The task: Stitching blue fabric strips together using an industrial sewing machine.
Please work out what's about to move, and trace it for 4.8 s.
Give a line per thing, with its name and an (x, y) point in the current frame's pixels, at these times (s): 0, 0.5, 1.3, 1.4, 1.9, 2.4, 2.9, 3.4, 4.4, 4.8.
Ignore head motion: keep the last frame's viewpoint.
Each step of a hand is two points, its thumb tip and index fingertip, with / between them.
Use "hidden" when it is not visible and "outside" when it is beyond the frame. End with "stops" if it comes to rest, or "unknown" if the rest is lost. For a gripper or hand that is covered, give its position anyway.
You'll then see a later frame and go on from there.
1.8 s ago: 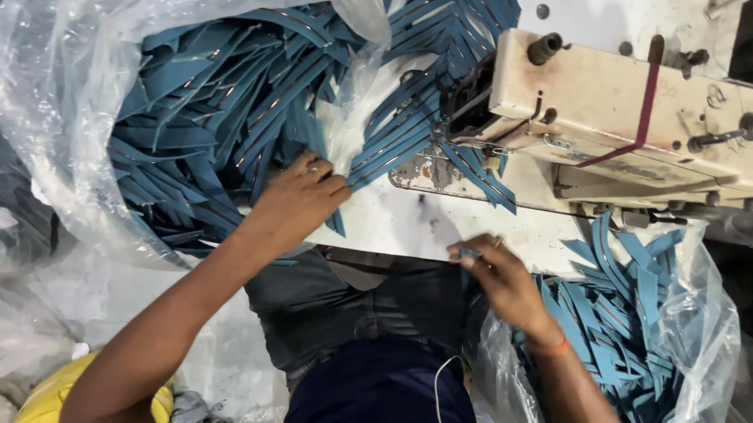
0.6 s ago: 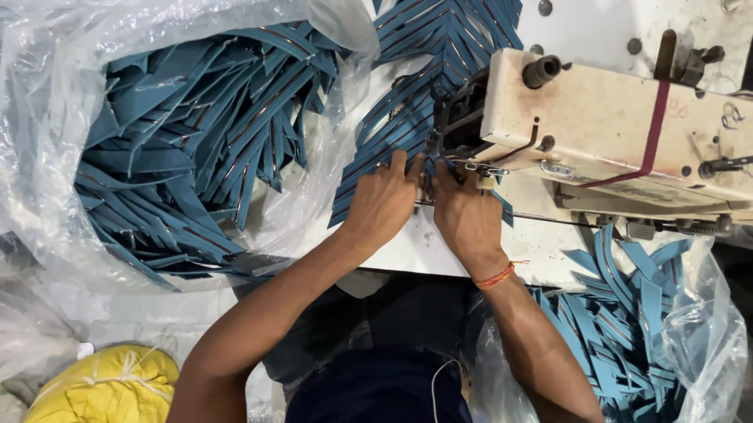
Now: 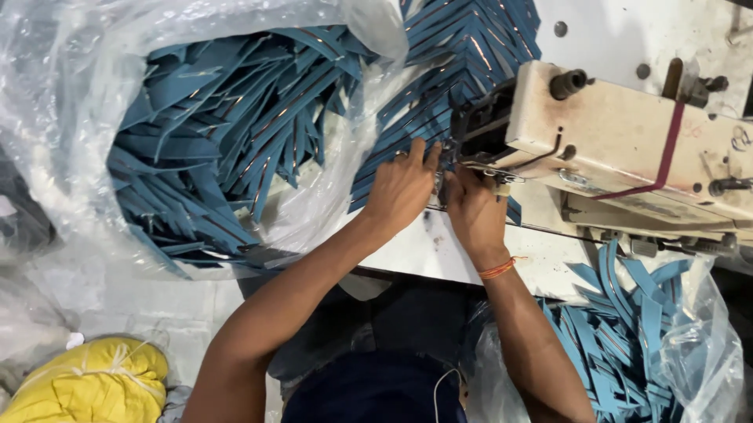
blue fabric strip with shiny trim: (372, 182) (431, 201) (431, 201) (431, 201) hidden hidden hidden hidden hidden hidden
plain blue fabric strip: (499, 195) (498, 218) (498, 218) (498, 218) hidden hidden hidden hidden hidden hidden
blue fabric strip with shiny trim: hidden hidden (341, 159) (333, 157) (366, 209) (367, 208) (366, 205) (366, 199) (368, 192) (368, 184)
plain blue fabric strip: hidden (605, 274) (529, 256) (508, 240) (484, 203) (479, 200) (479, 196) (478, 190) (488, 202) (475, 221)
left hand: (419, 175)/(430, 144) (314, 87)/(309, 87) (360, 183)/(365, 158) (360, 180)/(367, 148) (419, 202)/(430, 173) (416, 200)/(430, 174) (413, 196)/(428, 171) (415, 193)/(432, 169) (417, 182)/(430, 155) (417, 179)/(430, 149)
right hand: (449, 177)/(453, 167) (602, 275)/(609, 270) (536, 271)/(536, 249) (511, 258)/(512, 235) (478, 218)/(479, 196) (455, 207)/(462, 181) (454, 209)/(455, 189) (456, 203)/(456, 181) (455, 185)/(456, 171) (455, 188)/(464, 172)

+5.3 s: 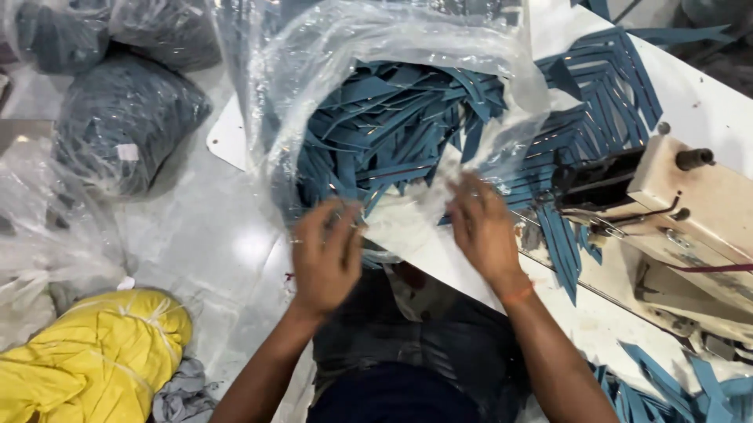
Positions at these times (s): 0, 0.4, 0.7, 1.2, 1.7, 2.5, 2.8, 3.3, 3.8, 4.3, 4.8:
large clear plastic bag of blue strips: (382, 82) (354, 77) (391, 80) (364, 72) (362, 67) (359, 53) (359, 53) (359, 53) (357, 47) stops
pile of blue strips with shiny trim: (388, 129) (388, 129) (390, 129) (384, 128) (401, 129) (397, 146) (386, 129) (373, 122) (387, 143) (387, 150) (376, 143)
left hand: (358, 226)/(350, 203) (298, 234)/(245, 219) (308, 229)/(322, 229) (279, 226)/(256, 203) (252, 216)/(275, 206) (271, 225)/(253, 211) (357, 210)/(372, 176) (365, 200)/(396, 169) (369, 135)/(389, 84) (375, 164)/(382, 125) (395, 204)/(402, 161)
right hand: (455, 211)/(456, 188) (423, 229)/(421, 213) (337, 245)/(356, 222) (401, 195)/(409, 157) (293, 204)/(285, 149) (396, 207)/(352, 203) (412, 189)/(377, 181) (435, 200)/(450, 161) (470, 171)/(470, 153) (394, 255)/(388, 227) (402, 251)/(399, 229)

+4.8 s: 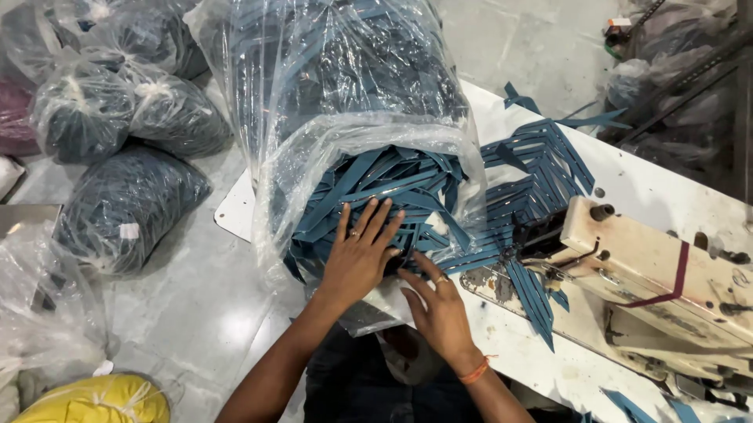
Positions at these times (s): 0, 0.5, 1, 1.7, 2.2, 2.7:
left hand: (397, 250)/(402, 212) (424, 314)/(429, 299) (460, 380)/(462, 372) (332, 378)/(328, 359) (340, 377)/(339, 373) (389, 404)/(361, 402)
right hand: (406, 292)/(402, 271) (480, 334)/(475, 315) (521, 386)/(516, 370) (435, 404)/(428, 388) (387, 391)/(386, 384) (400, 422)/(413, 412)

